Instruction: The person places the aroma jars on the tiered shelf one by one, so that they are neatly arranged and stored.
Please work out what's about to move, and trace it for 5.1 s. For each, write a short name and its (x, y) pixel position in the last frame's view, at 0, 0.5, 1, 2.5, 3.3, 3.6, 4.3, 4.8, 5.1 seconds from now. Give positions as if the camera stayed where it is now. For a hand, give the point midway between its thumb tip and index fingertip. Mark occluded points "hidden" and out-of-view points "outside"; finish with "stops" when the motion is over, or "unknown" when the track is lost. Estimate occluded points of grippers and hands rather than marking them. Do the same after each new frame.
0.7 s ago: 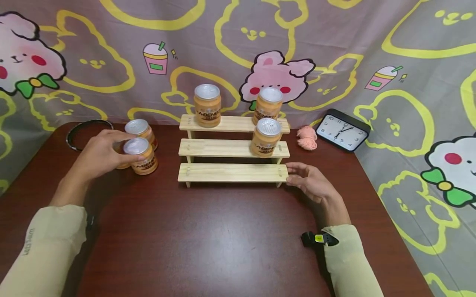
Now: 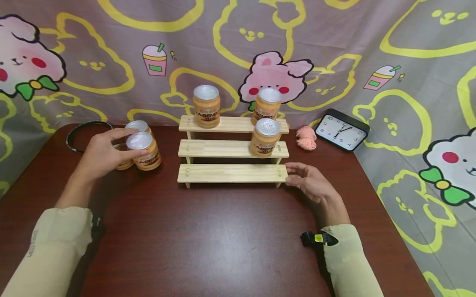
orange aroma jar with silver lid: (145, 152) (152, 149) (157, 144) (197, 136) (206, 136) stops
left hand: (141, 143) (148, 139) (150, 133) (194, 125) (206, 127) (205, 127) (201, 125) (183, 125) (168, 126)

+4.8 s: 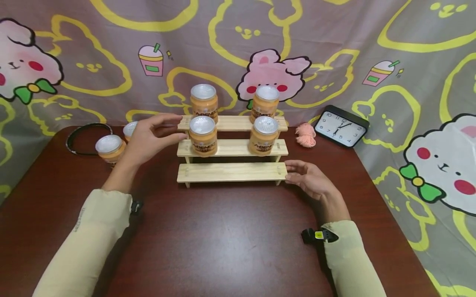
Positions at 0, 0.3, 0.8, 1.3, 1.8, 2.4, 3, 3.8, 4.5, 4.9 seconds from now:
orange aroma jar with silver lid: (111, 151) (111, 151) (111, 151) (111, 151) (111, 151) (118, 154) (118, 156) (123, 155) (140, 155) (151, 157)
left hand: (181, 125) (166, 127) (144, 133) (117, 136) (105, 139) (110, 148) (113, 145) (118, 146) (133, 147) (145, 148)

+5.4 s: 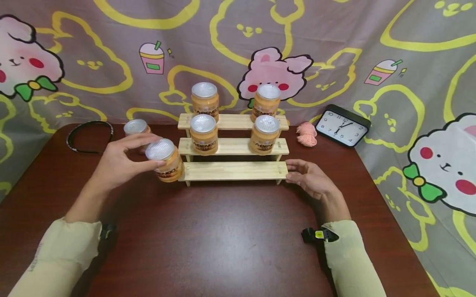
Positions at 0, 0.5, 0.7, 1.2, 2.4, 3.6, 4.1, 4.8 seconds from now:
orange aroma jar with silver lid: (165, 161) (180, 165) (186, 165) (203, 165) (244, 167) (259, 165) (266, 165) (268, 165)
left hand: (161, 152) (179, 157) (186, 158) (203, 158) (249, 160) (265, 158) (271, 159) (273, 159)

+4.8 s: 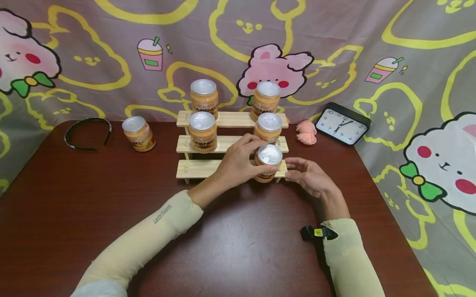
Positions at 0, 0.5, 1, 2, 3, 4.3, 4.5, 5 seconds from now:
left hand: (272, 157) (256, 157) (236, 158) (202, 153) (146, 128) (137, 123) (136, 127) (137, 129)

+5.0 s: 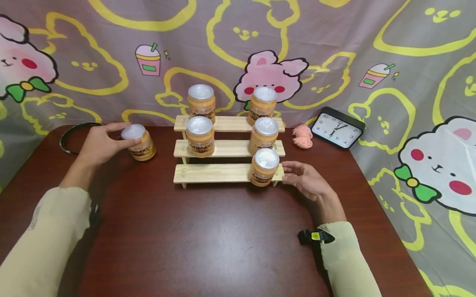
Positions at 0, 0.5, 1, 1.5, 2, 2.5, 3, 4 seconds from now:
orange aroma jar with silver lid: (139, 143) (139, 146) (142, 150) (147, 154) (156, 160) (169, 163) (182, 166) (196, 168)
left hand: (134, 133) (133, 136) (136, 139) (142, 143) (151, 149) (167, 154) (181, 157) (197, 163)

